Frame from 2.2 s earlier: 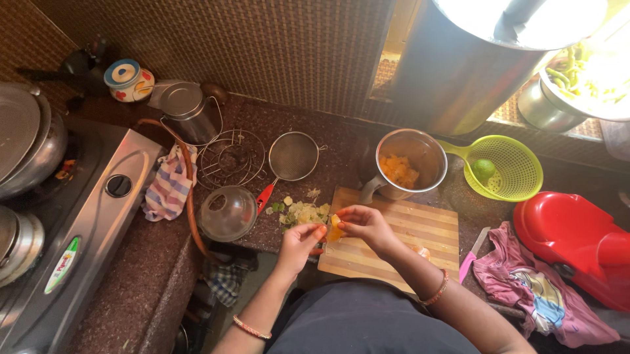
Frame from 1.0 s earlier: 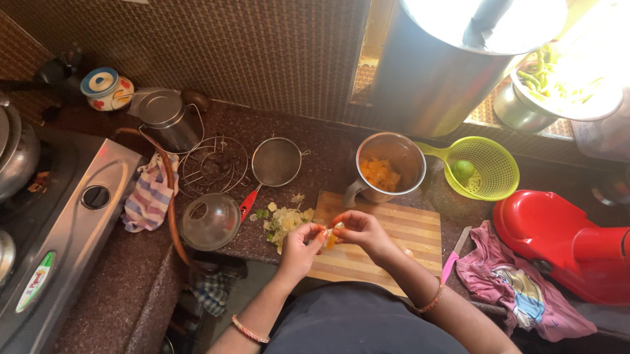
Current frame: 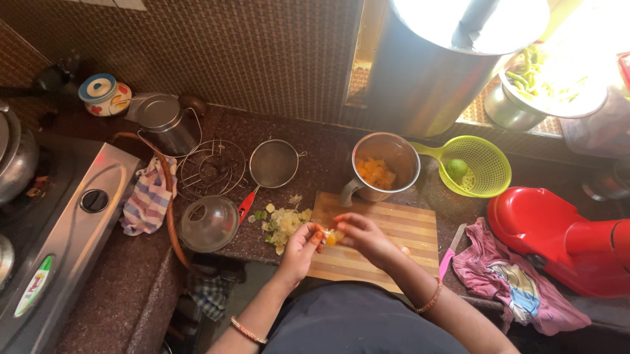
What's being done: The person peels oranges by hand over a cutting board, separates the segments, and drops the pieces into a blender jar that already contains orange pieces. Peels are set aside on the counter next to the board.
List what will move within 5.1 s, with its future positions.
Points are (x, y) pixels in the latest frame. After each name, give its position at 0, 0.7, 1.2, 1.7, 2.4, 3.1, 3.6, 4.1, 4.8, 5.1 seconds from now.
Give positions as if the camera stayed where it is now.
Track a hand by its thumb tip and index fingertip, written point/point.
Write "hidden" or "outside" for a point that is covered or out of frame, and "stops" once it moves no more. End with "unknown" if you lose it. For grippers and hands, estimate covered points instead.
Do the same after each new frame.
peeled orange segment: (331, 238) (336, 239) (350, 236) (394, 160) hidden hidden hidden hidden hidden hidden
peeled orange chunk: (405, 251) (405, 251) (405, 251) (405, 251) (405, 251) (405, 255) (381, 255) (374, 254) (365, 243) (367, 246)
left hand: (321, 233)/(323, 233) (325, 235)/(328, 235) (306, 223)/(309, 222) (296, 233)/(296, 228) (285, 222)/(290, 214) (303, 220)/(303, 206) (374, 265)/(376, 244) (372, 262)/(376, 245) (365, 245)/(369, 234) (368, 254)/(372, 238)
right hand: (341, 226)/(336, 222) (337, 243)/(337, 235) (343, 242)/(345, 236) (391, 168)/(386, 154) (410, 204)/(410, 196) (410, 272)/(400, 246) (386, 260)/(379, 254) (379, 267)/(377, 256) (394, 254)/(384, 246) (398, 245)/(394, 239)

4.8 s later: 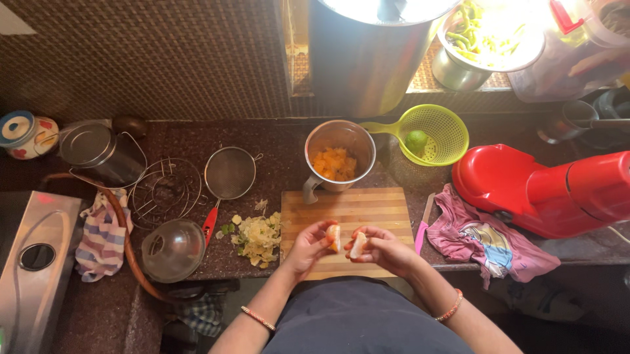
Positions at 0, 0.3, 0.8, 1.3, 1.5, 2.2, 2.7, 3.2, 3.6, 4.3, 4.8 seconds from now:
orange segment with white pith: (358, 245) (360, 231) (343, 233) (339, 231) (340, 232) (340, 232) (326, 227) (303, 231) (304, 235) (318, 237) (320, 234)
left hand: (334, 240)/(337, 227) (341, 247)/(341, 230) (343, 238)/(345, 225) (340, 237)/(342, 219) (341, 239)/(342, 221) (338, 237)/(339, 225) (327, 229)/(327, 220) (301, 235)/(301, 220) (304, 242)/(304, 224) (319, 243)/(318, 227) (323, 241)/(320, 228)
right hand: (365, 242)/(355, 235) (368, 232)/(364, 226) (355, 236)/(357, 237) (348, 235)/(349, 229) (347, 234)/(351, 231) (355, 232)/(357, 228) (364, 229)/(369, 223) (338, 224)/(345, 220) (326, 227)/(323, 220) (329, 239)/(331, 234) (325, 244)/(335, 239)

